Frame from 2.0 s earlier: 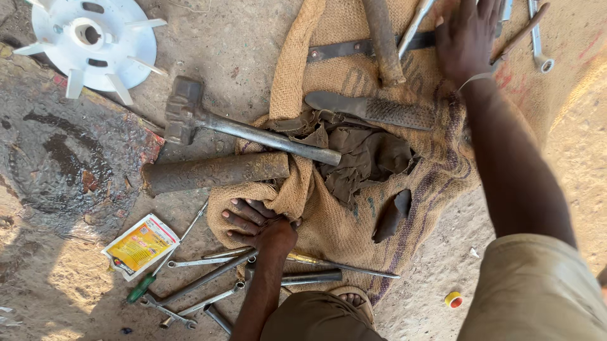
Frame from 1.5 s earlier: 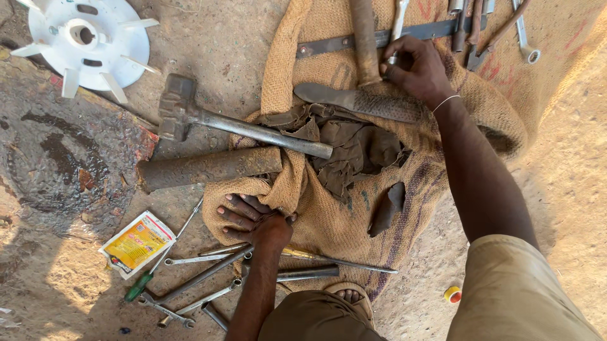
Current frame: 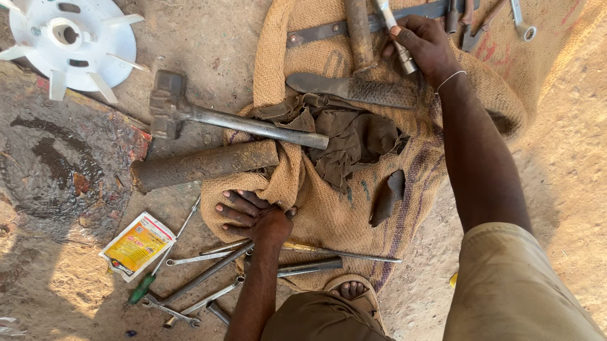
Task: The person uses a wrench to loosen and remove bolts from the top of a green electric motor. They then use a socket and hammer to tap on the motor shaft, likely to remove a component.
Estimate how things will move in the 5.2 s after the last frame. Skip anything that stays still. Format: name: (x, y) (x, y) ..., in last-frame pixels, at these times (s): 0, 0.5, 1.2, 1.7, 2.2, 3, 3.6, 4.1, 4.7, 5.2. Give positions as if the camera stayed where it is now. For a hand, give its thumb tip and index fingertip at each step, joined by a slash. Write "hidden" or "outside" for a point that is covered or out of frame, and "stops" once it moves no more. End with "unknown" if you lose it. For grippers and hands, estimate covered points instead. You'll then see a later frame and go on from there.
L-shaped steel socket handle: (206, 274) (206, 274) (206, 274) (206, 274) (206, 274) (206, 274) (207, 223) (166, 271) outside outside
small chrome socket: hidden hidden hidden hidden hidden (294, 286) outside outside outside outside
long chrome socket extension: (395, 34) (399, 22) (399, 22) (399, 22) (399, 22) hidden hidden hidden hidden hidden
left hand: (292, 213)/(262, 202) (297, 208)/(260, 195) (299, 203)/(256, 194) (301, 205)/(264, 196) (301, 202)/(252, 191) (231, 301)/(216, 272) outside unknown
right hand: (393, 32)/(387, 37) outside outside unknown

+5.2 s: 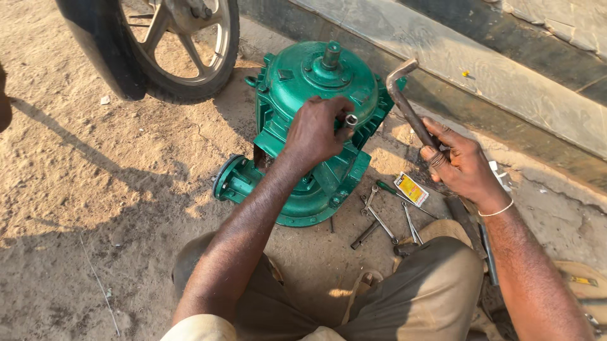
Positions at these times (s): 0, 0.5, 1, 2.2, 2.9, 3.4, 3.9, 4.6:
L-shaped steel socket handle: (414, 118) (397, 123) (397, 112) (424, 108) (408, 86) (376, 61) (375, 64) (368, 55)
small chrome socket: (349, 122) (359, 122) (358, 121) (362, 121) (359, 120) (350, 119) (348, 120) (354, 114)
left hand: (348, 132)/(347, 112) (359, 137)/(351, 121) (359, 135)/(347, 125) (360, 141)/(351, 108) (366, 133)/(353, 113) (367, 124)/(353, 109) (363, 117)/(352, 112) (362, 116)/(350, 112)
right hand: (423, 156)/(420, 124) (420, 135)/(404, 110) (419, 126)/(401, 102) (423, 109)/(414, 101) (414, 90)/(403, 79) (389, 59)/(363, 64) (376, 60)/(358, 60) (367, 55)/(357, 54)

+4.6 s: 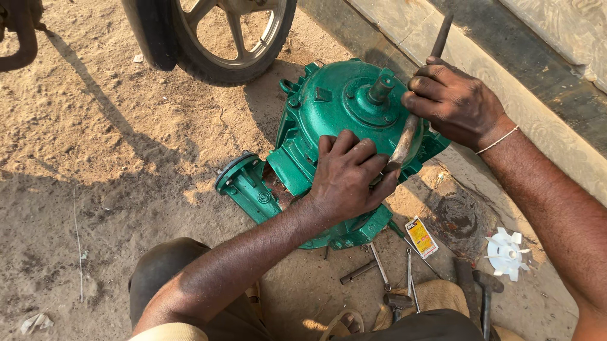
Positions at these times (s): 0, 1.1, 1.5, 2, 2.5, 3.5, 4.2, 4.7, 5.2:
L-shaped steel socket handle: (422, 95) (419, 113) (418, 117) (418, 117) (424, 124) (422, 126) (426, 120) (427, 136) (549, 181)
small chrome socket: (387, 170) (394, 188) (396, 193) (397, 192) (398, 197) (390, 193) stops
left hand: (395, 176)/(383, 166) (397, 187)/(393, 162) (404, 193)/(401, 160) (409, 194)/(397, 163) (409, 196)/(398, 166) (410, 198)/(392, 180) (406, 201)/(393, 181) (393, 207)/(396, 187) (384, 208)/(395, 186)
right hand: (422, 104)/(411, 101) (430, 78)/(440, 65) (432, 74)/(449, 74) (434, 78)/(451, 78) (449, 90)/(462, 92) (433, 77)/(441, 83) (419, 82)/(425, 87) (416, 108)/(420, 104) (539, 188)/(554, 154)

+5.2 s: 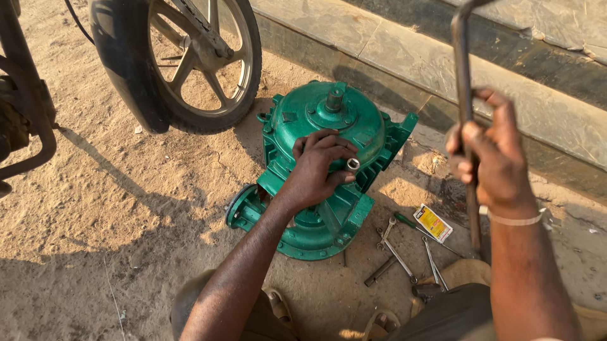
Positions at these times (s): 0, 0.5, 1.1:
L-shaped steel socket handle: (467, 118) (385, 251) (409, 238)
left hand: (352, 183)/(356, 162) (348, 165)/(350, 155) (352, 173)/(360, 160)
right hand: (458, 126)/(464, 96) (383, 234)/(383, 196) (410, 231)/(422, 191)

